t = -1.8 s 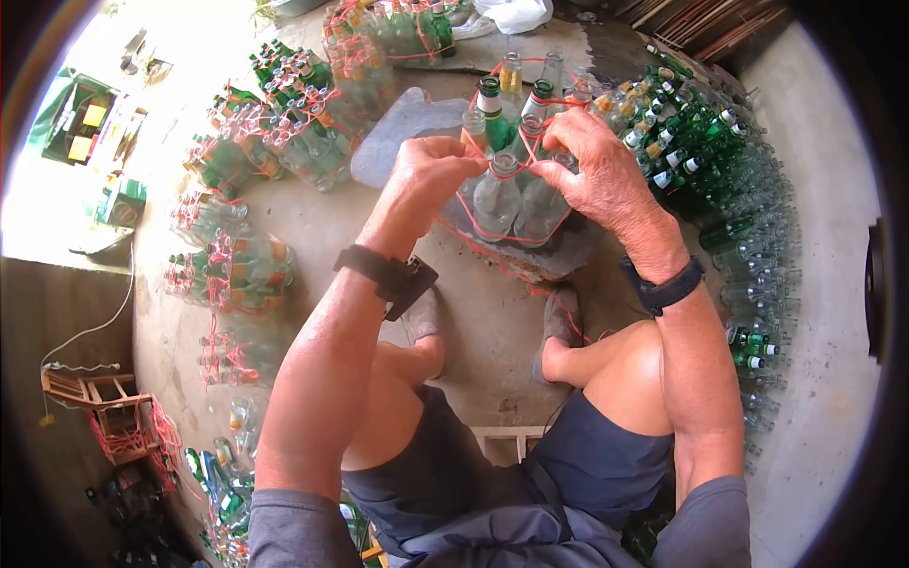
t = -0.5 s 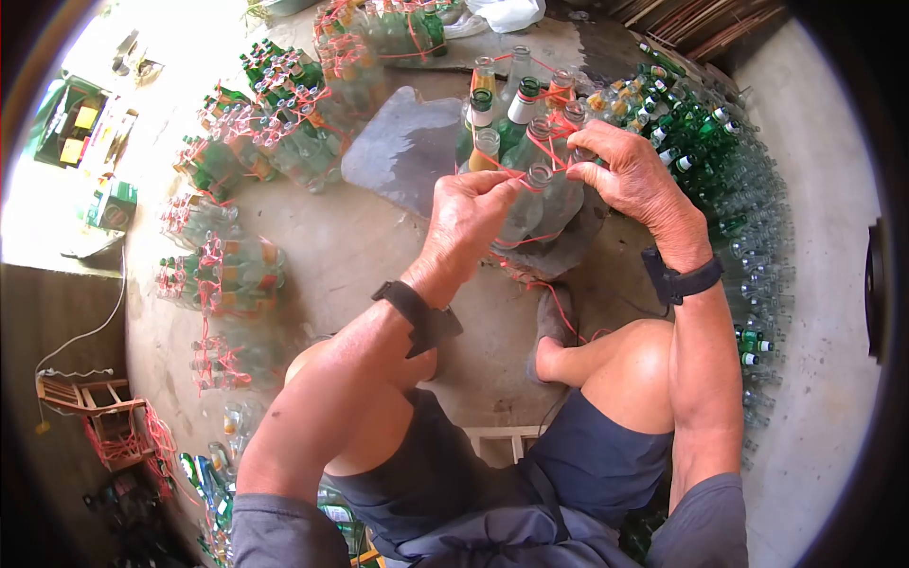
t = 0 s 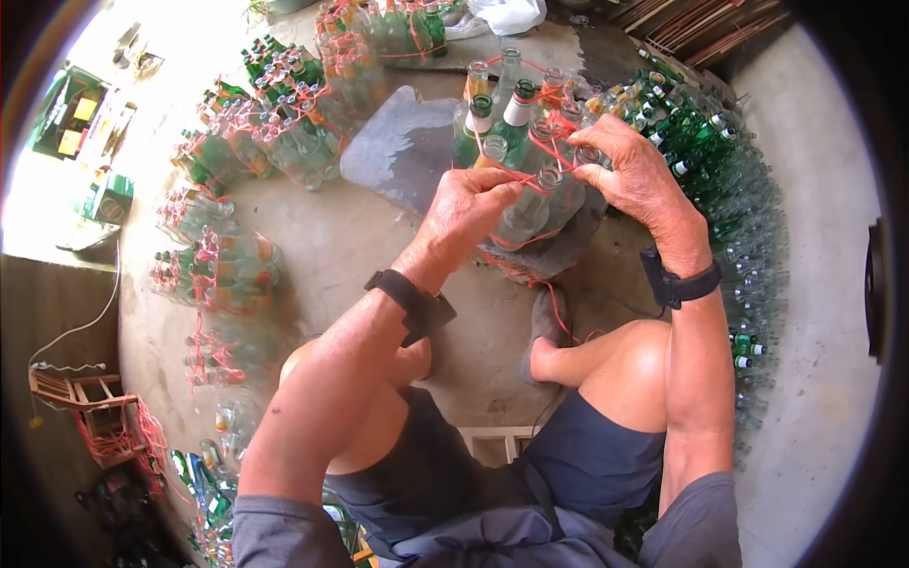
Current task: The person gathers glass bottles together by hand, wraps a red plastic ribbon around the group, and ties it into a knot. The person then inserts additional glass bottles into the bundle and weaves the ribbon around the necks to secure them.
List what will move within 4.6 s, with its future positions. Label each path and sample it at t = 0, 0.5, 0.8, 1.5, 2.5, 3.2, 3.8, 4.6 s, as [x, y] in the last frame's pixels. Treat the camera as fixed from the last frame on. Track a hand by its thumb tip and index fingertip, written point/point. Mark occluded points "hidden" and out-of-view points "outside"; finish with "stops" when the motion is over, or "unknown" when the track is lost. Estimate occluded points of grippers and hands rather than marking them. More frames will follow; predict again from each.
left hand: [519, 188]/[521, 189] [511, 185]/[505, 198] [508, 183]/[496, 201] [512, 178]/[497, 197] [518, 172]/[510, 203] [520, 178]/[507, 200] [516, 175]/[510, 194] [513, 173]/[512, 188]
right hand: [581, 169]/[579, 142] [548, 152]/[533, 150] [547, 165]/[524, 174] [539, 163]/[530, 165] [536, 164]/[545, 153] [544, 148]/[551, 136] [550, 121]/[556, 113] [545, 113]/[549, 115]

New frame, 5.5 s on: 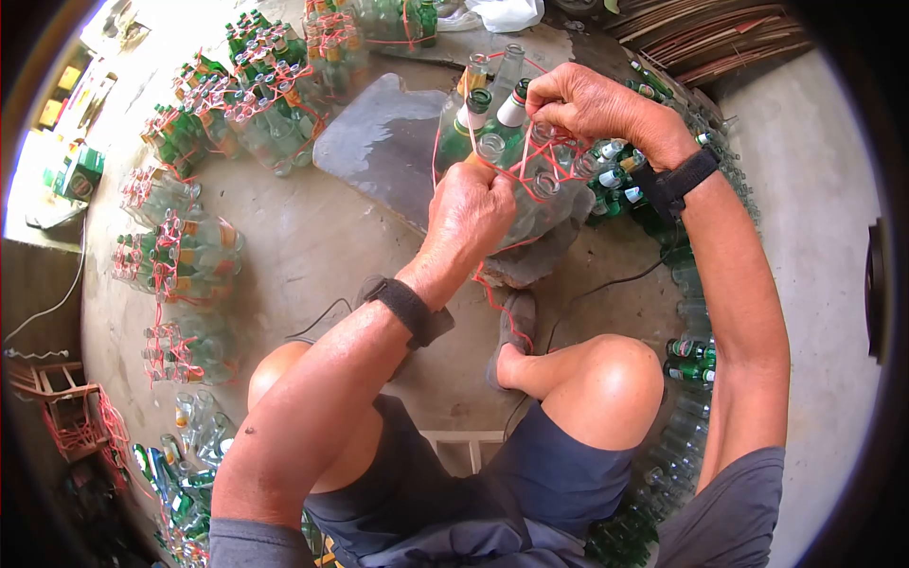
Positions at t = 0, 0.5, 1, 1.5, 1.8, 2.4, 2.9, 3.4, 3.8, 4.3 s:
red plastic ribbon: [521, 176] [515, 172] [509, 172] [507, 172] [508, 173] [513, 165] [522, 165] [466, 201] [456, 194] [458, 203]
left hand: [503, 177]/[500, 201] [488, 187]/[485, 202] [489, 179]/[477, 202] [485, 165]/[476, 170] [489, 175]/[485, 176] [491, 164]/[475, 171] [504, 141]/[492, 148] [502, 130]/[494, 124] [494, 128]/[485, 120] [498, 123]/[487, 125]
right hand: [539, 116]/[542, 122] [548, 131]/[536, 128] [557, 131]/[543, 133] [530, 206]/[553, 170] [528, 198]/[545, 175] stops

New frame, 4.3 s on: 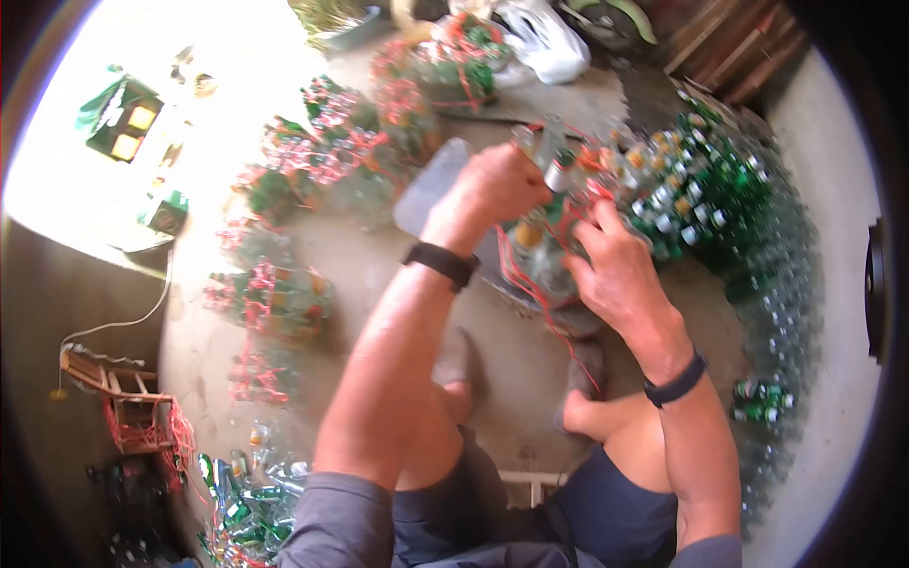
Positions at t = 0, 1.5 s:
red plastic ribbon: [514, 264] [577, 209]
left hand: [542, 192]/[535, 193] [542, 233]/[535, 235]
right hand: [572, 257]/[581, 240] [614, 242]/[612, 225]

